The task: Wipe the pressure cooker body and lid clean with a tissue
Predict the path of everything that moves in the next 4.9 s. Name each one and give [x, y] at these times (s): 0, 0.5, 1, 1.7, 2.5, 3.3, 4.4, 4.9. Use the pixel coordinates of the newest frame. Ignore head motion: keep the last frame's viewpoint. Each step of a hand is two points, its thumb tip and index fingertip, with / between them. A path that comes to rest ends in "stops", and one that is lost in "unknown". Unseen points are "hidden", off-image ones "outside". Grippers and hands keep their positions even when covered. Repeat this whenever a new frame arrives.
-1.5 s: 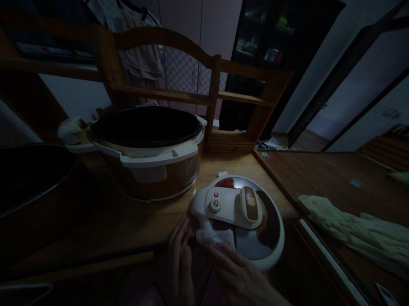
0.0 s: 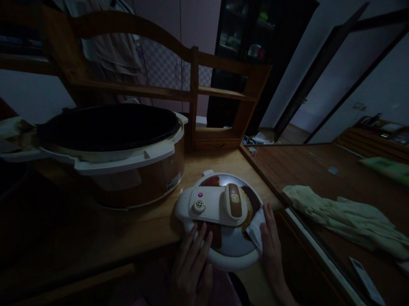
white tissue: [256, 228] [261, 222] [242, 196] [224, 172] [213, 163] [206, 171] [201, 169] [189, 186]
right hand: [263, 226]/[266, 207] [262, 235]/[263, 215] unknown

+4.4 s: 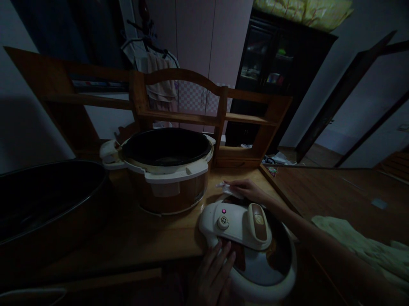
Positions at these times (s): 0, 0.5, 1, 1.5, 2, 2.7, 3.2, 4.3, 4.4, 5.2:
white tissue: [224, 186] [213, 201] [222, 194] [237, 192] [255, 196] [275, 210] [286, 230] [307, 270] [307, 268] [297, 274]
right hand: [231, 189]/[224, 187] [221, 201]/[214, 201] [229, 201]/[221, 199] [252, 197]/[243, 194] [262, 200]/[254, 196] [281, 217]/[275, 210] [292, 237]/[288, 225] [315, 288]/[308, 267] [315, 281]/[308, 261] [298, 283]/[297, 268]

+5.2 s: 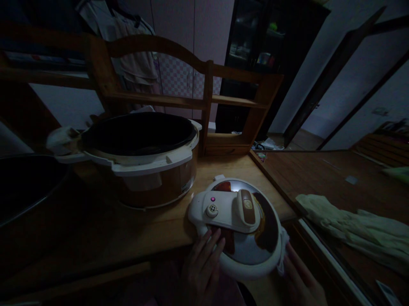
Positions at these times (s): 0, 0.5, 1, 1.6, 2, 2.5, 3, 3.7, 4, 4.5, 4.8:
white tissue: [282, 249] [294, 249] [306, 248] [277, 220] [281, 220] [279, 217] [280, 220] [277, 216] stops

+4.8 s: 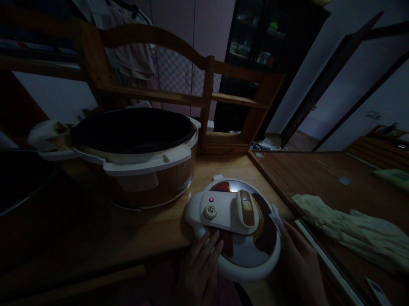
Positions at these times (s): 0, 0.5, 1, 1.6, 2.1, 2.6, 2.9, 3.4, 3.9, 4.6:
white tissue: [275, 216] [280, 225] [274, 226] [264, 201] [254, 187] [237, 178] [227, 177] [225, 176] stops
right hand: [282, 231]/[278, 218] [283, 241]/[282, 229] [281, 247]/[279, 229] [272, 205]/[265, 197] [258, 186]/[252, 186] [237, 175]/[238, 178] [228, 175]/[230, 177] [225, 174]/[227, 178] stops

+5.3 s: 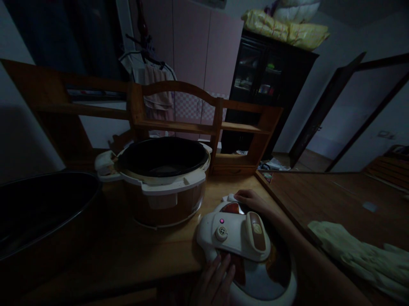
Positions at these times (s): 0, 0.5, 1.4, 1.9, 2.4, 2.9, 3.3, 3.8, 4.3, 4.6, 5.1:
white tissue: [232, 197] [236, 199] [230, 200] [234, 201] [227, 199] [225, 200] [224, 200] [230, 186] [226, 203] [232, 200] [244, 201]

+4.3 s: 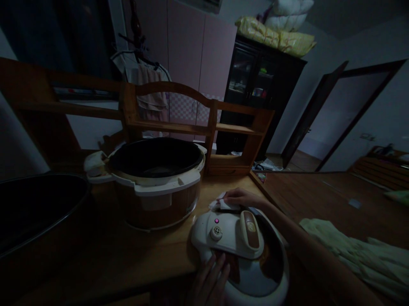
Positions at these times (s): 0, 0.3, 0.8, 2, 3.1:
white tissue: [221, 203] [227, 200] [239, 201] [278, 236] [241, 294]
right hand: [227, 201]/[225, 205] [234, 198]/[233, 201] [248, 201]/[245, 204] [288, 249]/[280, 240] outside

